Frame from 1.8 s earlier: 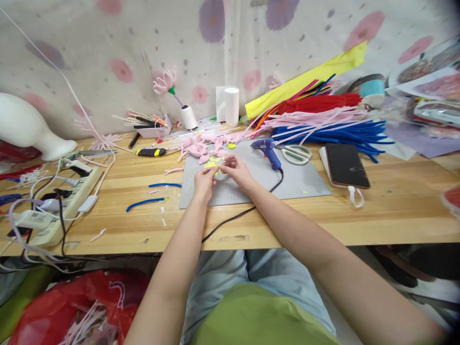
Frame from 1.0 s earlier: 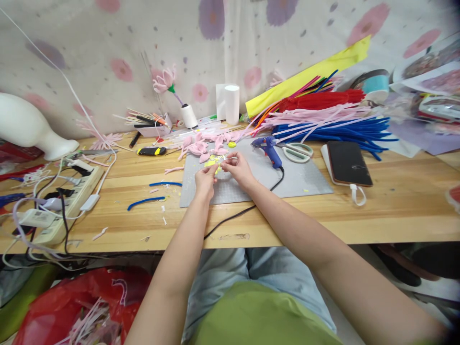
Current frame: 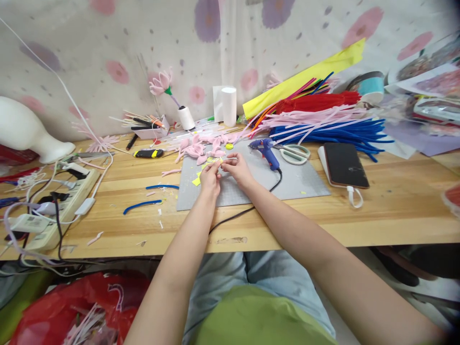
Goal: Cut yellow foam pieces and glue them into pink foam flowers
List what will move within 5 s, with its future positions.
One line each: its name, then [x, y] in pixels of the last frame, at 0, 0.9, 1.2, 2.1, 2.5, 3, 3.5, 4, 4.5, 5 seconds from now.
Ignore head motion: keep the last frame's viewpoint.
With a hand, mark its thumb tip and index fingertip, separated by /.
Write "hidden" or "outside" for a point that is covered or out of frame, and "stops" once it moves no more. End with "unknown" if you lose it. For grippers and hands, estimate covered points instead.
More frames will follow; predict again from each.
blue hot glue gun: [264, 147] [264, 147] [264, 147] [243, 160] [243, 161] [242, 161] [243, 160] [242, 161] [260, 147] [265, 145]
right hand: [221, 166]/[229, 158] [219, 168]/[228, 161] [247, 168]/[253, 167] [239, 170]/[247, 173] [239, 171]/[244, 172] [239, 170]/[244, 171] [239, 170]/[245, 171] [239, 171]/[243, 171] [252, 154]/[258, 160] [257, 151]/[261, 156]

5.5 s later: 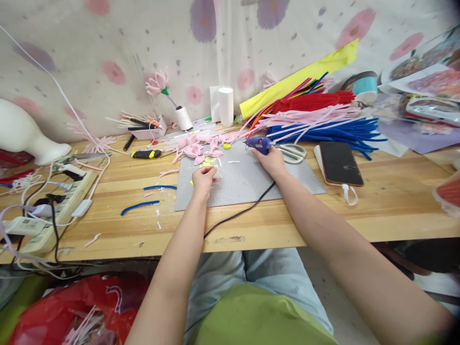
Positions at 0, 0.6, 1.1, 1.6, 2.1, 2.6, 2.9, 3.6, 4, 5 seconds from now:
small pale pink strip: [216, 168] [216, 167] [218, 165] [198, 162] [219, 168] stops
left hand: [217, 167]/[216, 168] [218, 165]/[217, 166] [219, 164]/[219, 165] [201, 160]/[201, 162] [222, 163]/[221, 164] [223, 163]/[221, 165] [223, 164]/[220, 166] stops
right hand: [251, 151]/[259, 150] [234, 168]/[240, 162] [221, 168]/[228, 161] [221, 169]/[230, 163] [219, 172]/[227, 165] [221, 172]/[227, 163] [220, 172]/[227, 163] [222, 169]/[229, 162] stops

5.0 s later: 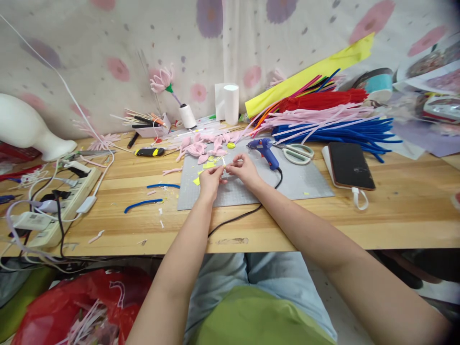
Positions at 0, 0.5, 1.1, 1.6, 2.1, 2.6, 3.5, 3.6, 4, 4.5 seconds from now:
left hand: [225, 165]/[225, 167] [224, 167]/[225, 167] [221, 166]/[224, 168] [229, 169]/[232, 169] [212, 161]/[217, 162] [194, 161]/[194, 168] [195, 169]/[192, 160] [195, 169]/[193, 160] [221, 167]/[220, 159] [224, 165]/[221, 146]
right hand: [225, 167]/[235, 161] [227, 167]/[236, 161] [243, 160]/[248, 153] [243, 162]/[246, 155] [239, 165]/[238, 162] [242, 169]/[241, 168] [238, 159]/[231, 155] [239, 159]/[232, 154] [234, 158]/[234, 150] [234, 152]/[227, 147]

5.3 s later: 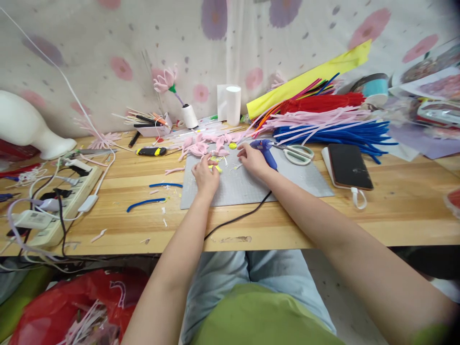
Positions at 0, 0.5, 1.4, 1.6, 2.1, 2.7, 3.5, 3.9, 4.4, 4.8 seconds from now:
blue hot glue gun: [264, 146] [264, 146] [264, 146] [264, 146] [264, 146] [264, 146] [264, 146] [266, 142] [242, 161] [241, 162]
small pale pink strip: hidden hidden [212, 164] [208, 162] [221, 169] [222, 162] [219, 167] stops
left hand: [213, 168]/[213, 155] [212, 170]/[211, 156] [216, 165]/[212, 161] [211, 162]/[206, 159] [223, 170]/[220, 162] [219, 164]/[213, 157] [219, 170]/[221, 168] stops
right hand: [243, 158]/[236, 150] [234, 158]/[230, 150] [236, 163]/[229, 155] [238, 161]/[232, 154] [228, 165]/[229, 158] [223, 162]/[230, 156] [266, 160]/[275, 157] [254, 151]/[256, 155] [238, 169]/[244, 172] [237, 170]/[238, 169]

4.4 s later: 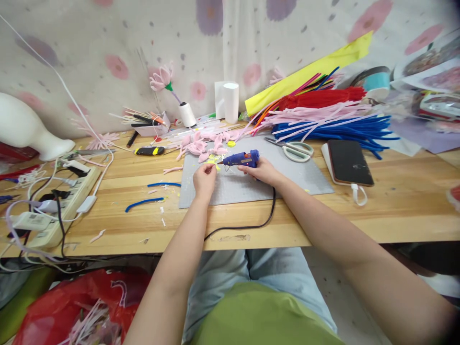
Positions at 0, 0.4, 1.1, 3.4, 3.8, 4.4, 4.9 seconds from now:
blue hot glue gun: [241, 159] [240, 160] [239, 160] [265, 144] stops
small pale pink strip: [215, 166] [215, 166] [215, 166] [197, 161] [195, 161] [201, 161] [218, 167]
left hand: [215, 167]/[216, 166] [215, 167]/[216, 166] [216, 167]/[217, 166] [198, 161]/[199, 160] [196, 160]/[197, 159] [202, 161]/[203, 159] [220, 167]/[221, 167]
right hand: [236, 167]/[243, 170] [235, 168]/[237, 167] [235, 169]/[236, 167] [218, 183]/[229, 187] [225, 168]/[220, 162] [223, 168]/[220, 161] [228, 164]/[236, 158]

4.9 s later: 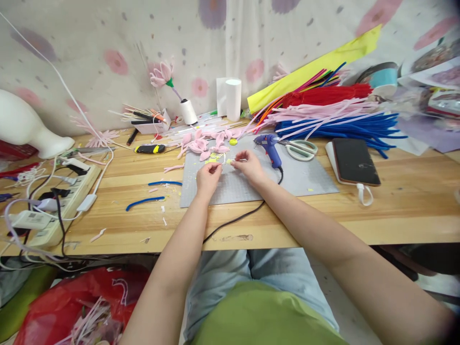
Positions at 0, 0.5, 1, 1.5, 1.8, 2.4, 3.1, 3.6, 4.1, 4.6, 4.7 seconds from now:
left hand: [221, 166]/[222, 165] [222, 165]/[223, 164] [222, 165]/[223, 164] [223, 164]/[222, 165] [224, 165]/[224, 166] [221, 162]/[219, 164] [224, 167]/[225, 159] [225, 167]/[221, 160] [221, 162]/[211, 163] stops
right hand: [230, 162]/[238, 157] [227, 165]/[235, 158] [226, 165]/[235, 159] [225, 166]/[233, 158] [226, 163]/[232, 156] [228, 161]/[235, 155] [228, 161]/[234, 155] [229, 160]/[234, 155] [224, 163]/[227, 161] stops

